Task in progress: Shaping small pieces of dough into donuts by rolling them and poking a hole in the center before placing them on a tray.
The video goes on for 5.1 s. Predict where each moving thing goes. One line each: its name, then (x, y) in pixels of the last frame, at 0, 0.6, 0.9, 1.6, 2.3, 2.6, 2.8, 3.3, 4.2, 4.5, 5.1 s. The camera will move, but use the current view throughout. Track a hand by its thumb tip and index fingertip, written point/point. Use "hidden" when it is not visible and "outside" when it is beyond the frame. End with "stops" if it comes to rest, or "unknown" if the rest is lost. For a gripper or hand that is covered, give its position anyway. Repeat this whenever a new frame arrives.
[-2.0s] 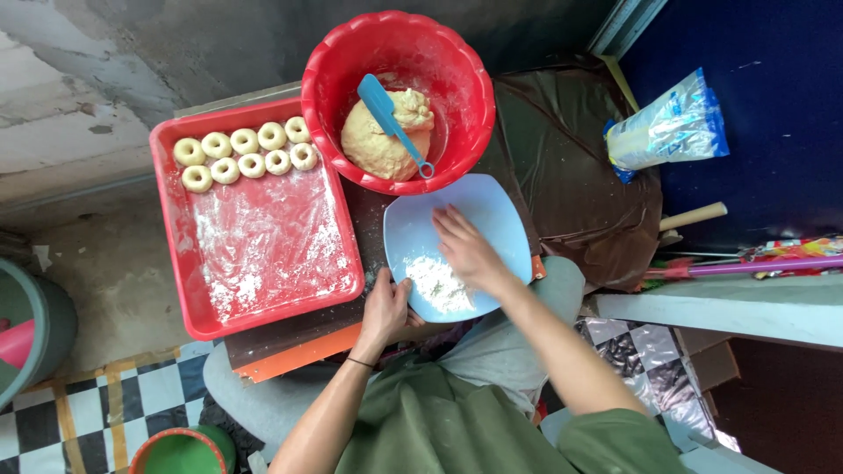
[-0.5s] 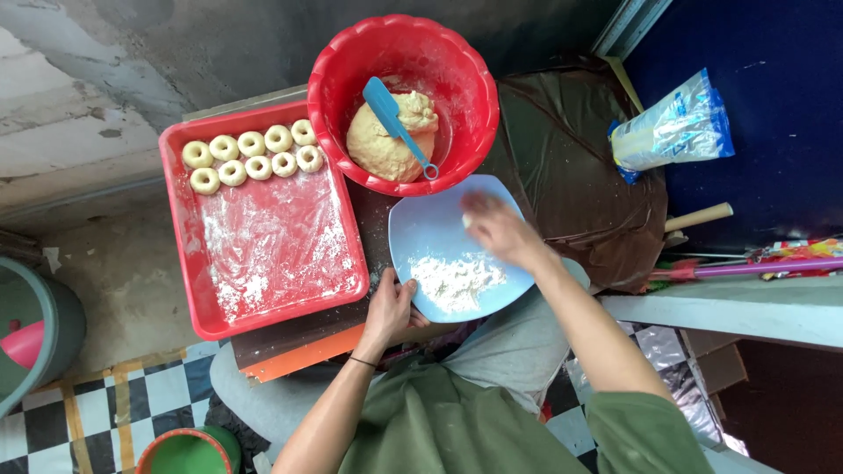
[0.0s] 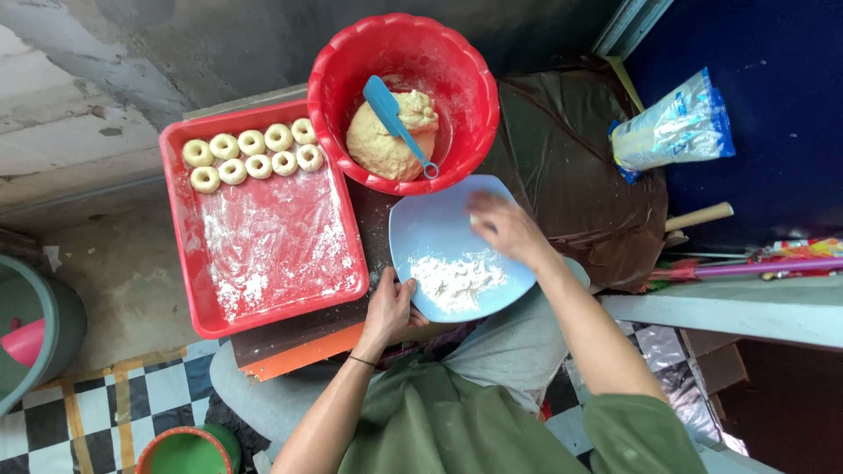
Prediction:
small piece of dough: (469, 216) (471, 211) (472, 209) hidden hidden (484, 218) (484, 232) (461, 246) stops
left hand: (410, 281)/(407, 280) (412, 281)/(408, 281) (411, 282)/(407, 280) (411, 282)/(407, 281) (411, 282)/(408, 282) (403, 291)/(402, 282) (417, 315)/(409, 317) (466, 257)/(460, 229) (465, 252)/(463, 241) (472, 254)/(463, 233) (471, 256)/(463, 239)
right hand: (466, 226)/(460, 207) (451, 224)/(444, 208) (473, 221)/(475, 195) (458, 243)/(445, 224) (457, 226)/(450, 208) (481, 223)/(478, 206) (498, 225)/(482, 214) (477, 256)/(471, 225) (480, 250)/(474, 228) (466, 255)/(471, 231) (470, 255)/(470, 231)

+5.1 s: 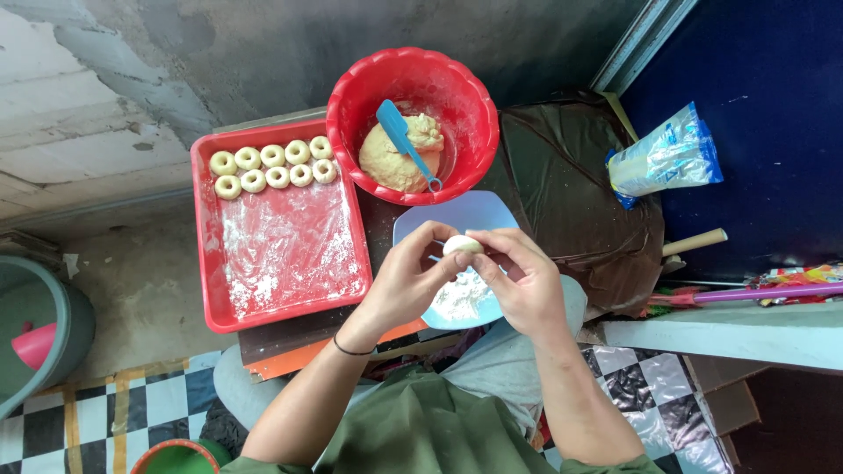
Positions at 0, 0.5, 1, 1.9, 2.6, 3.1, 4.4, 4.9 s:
small piece of dough: (462, 248) (464, 245) (472, 245) (463, 228) (481, 233) (492, 224) (456, 239) (455, 240)
left hand: (470, 259)/(462, 246) (464, 256)/(461, 243) (461, 250)/(466, 239) (457, 234)/(458, 219) (456, 235)/(457, 222) (422, 232)/(431, 225) (439, 217)/(468, 213) (443, 218)/(467, 212)
right hand: (468, 259)/(469, 237) (469, 258)/(470, 237) (469, 258)/(477, 241) (462, 236)/(470, 223) (475, 237)/(481, 230) (487, 225)/(487, 223) (484, 280)/(490, 281) (467, 261)/(447, 245)

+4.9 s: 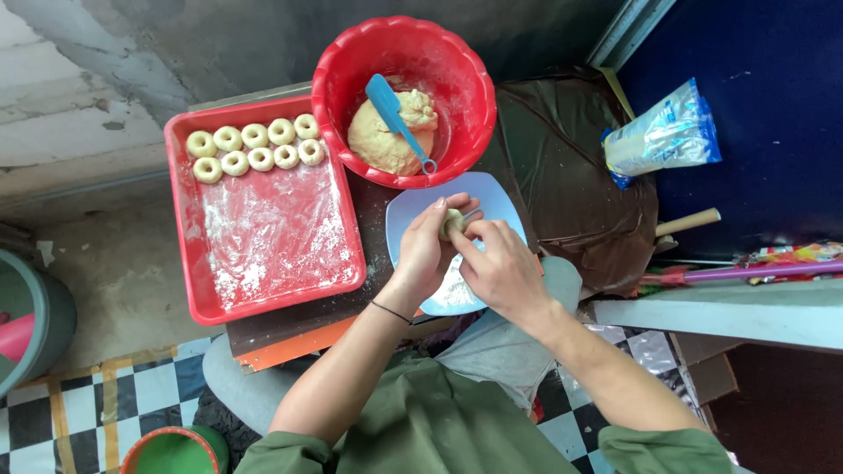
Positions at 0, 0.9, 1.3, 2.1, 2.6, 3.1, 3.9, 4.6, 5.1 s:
small piece of dough: (452, 224) hidden hidden (473, 237) (465, 241) (465, 233) (463, 228) (439, 233) (438, 232)
left hand: (438, 201)/(463, 195) (455, 208)/(476, 202) (462, 212)/(477, 195) (477, 244)/(473, 219) (478, 249)/(464, 226) (465, 233)/(459, 220) (451, 221)/(459, 211) (420, 202)/(461, 196) (426, 203)/(460, 215)
right hand: (464, 245)/(444, 229) (455, 272)/(447, 226) (459, 266)/(448, 236) (480, 241)/(474, 221) (469, 239)/(464, 221) (469, 238)/(464, 212) (468, 242)/(471, 223) (434, 248)/(436, 219) (431, 253)/(434, 240)

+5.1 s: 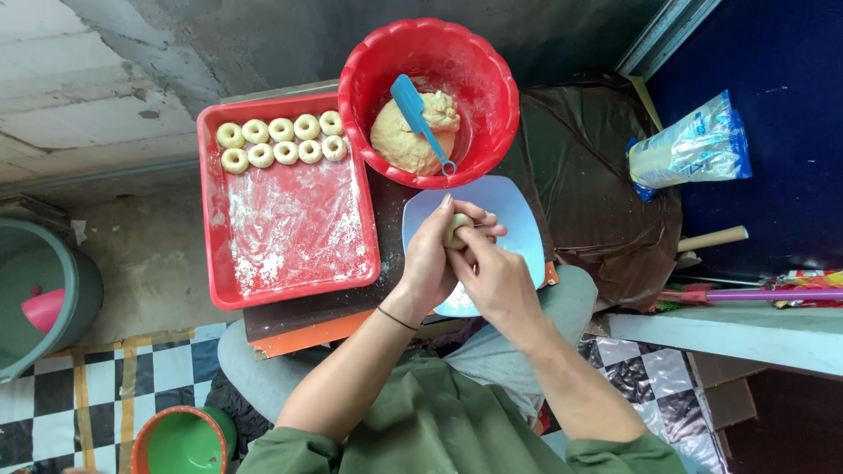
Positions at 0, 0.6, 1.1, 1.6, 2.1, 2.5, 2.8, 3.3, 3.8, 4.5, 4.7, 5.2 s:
small piece of dough: (457, 230) (476, 240) (478, 243) (477, 236) (467, 230) (460, 225) (462, 226) (466, 231) (484, 236) (470, 236) (469, 238) (452, 236)
left hand: (446, 200)/(479, 214) (482, 239)/(482, 223) (463, 237)/(474, 215) (450, 223)/(469, 207) (460, 198)/(493, 200) (450, 190)/(475, 209) (448, 188)/(469, 213) (464, 198)/(480, 217) (485, 241)/(486, 216) (460, 231)/(469, 213) (456, 239)/(469, 213) (437, 198)/(471, 203)
right hand: (449, 250)/(452, 238) (475, 253)/(475, 245) (482, 236)/(485, 223) (488, 232)/(491, 222) (473, 243)/(467, 229) (461, 277)/(447, 234) (465, 283)/(452, 226) (469, 263)/(468, 243) (488, 246)/(493, 235) (480, 239)/(479, 224) (480, 239)/(478, 223) (451, 254)/(454, 230)

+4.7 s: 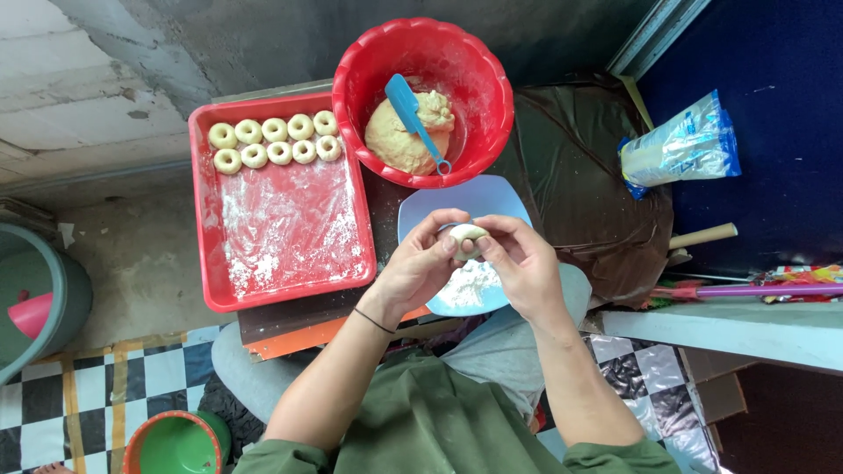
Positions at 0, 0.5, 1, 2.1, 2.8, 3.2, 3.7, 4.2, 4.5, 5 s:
small piece of dough: (466, 238) (449, 237) (450, 236) (454, 232) (453, 233) (477, 234) (473, 246) (459, 240) stops
left hand: (453, 239)/(466, 214) (434, 199)/(468, 203) (431, 186)/(463, 225) (444, 200)/(466, 217) (437, 192)/(479, 191) (466, 228)/(474, 215) (464, 239)/(469, 223) (445, 209)/(481, 207) (453, 211)/(479, 222) (447, 208)/(468, 222)
right hand: (477, 240)/(475, 224) (449, 254)/(451, 230) (449, 270)/(442, 245) (453, 278)/(443, 226) (476, 238)/(475, 212) (469, 241)/(478, 224) (475, 242)/(474, 217) (475, 243)/(472, 227) (454, 283)/(448, 237) (460, 267)/(454, 260)

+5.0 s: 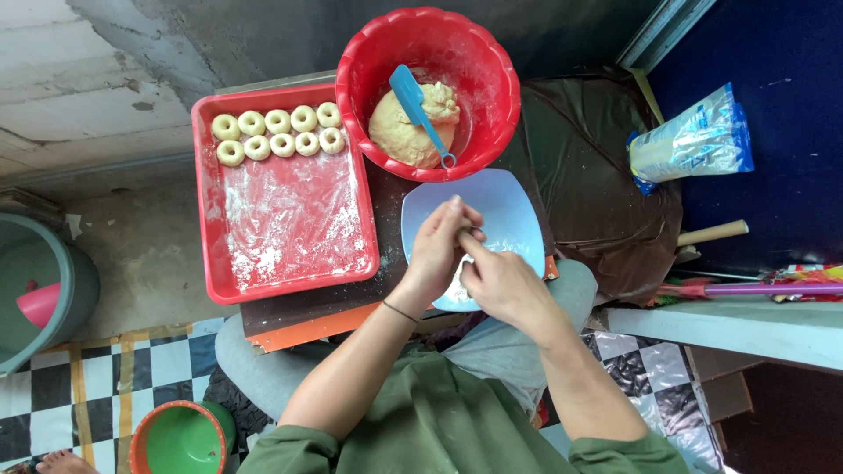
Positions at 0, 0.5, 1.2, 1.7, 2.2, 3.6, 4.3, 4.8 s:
small piece of dough: (465, 233) (460, 245) (451, 240) (443, 237) (437, 233) (474, 232) (443, 244) (448, 241)
left hand: (454, 202)/(475, 217) (448, 210)/(486, 207) (442, 206)/(475, 204) (433, 196)/(453, 219) (423, 193)/(448, 213) (460, 223)/(472, 209) (429, 208)/(467, 207) (436, 206)/(464, 231)
right hand: (466, 262)/(460, 255) (456, 263)/(457, 245) (463, 238)/(463, 220) (465, 273)/(444, 234) (466, 274)/(450, 239) (461, 242)/(469, 220) (441, 256)/(443, 226) (440, 296)/(438, 243)

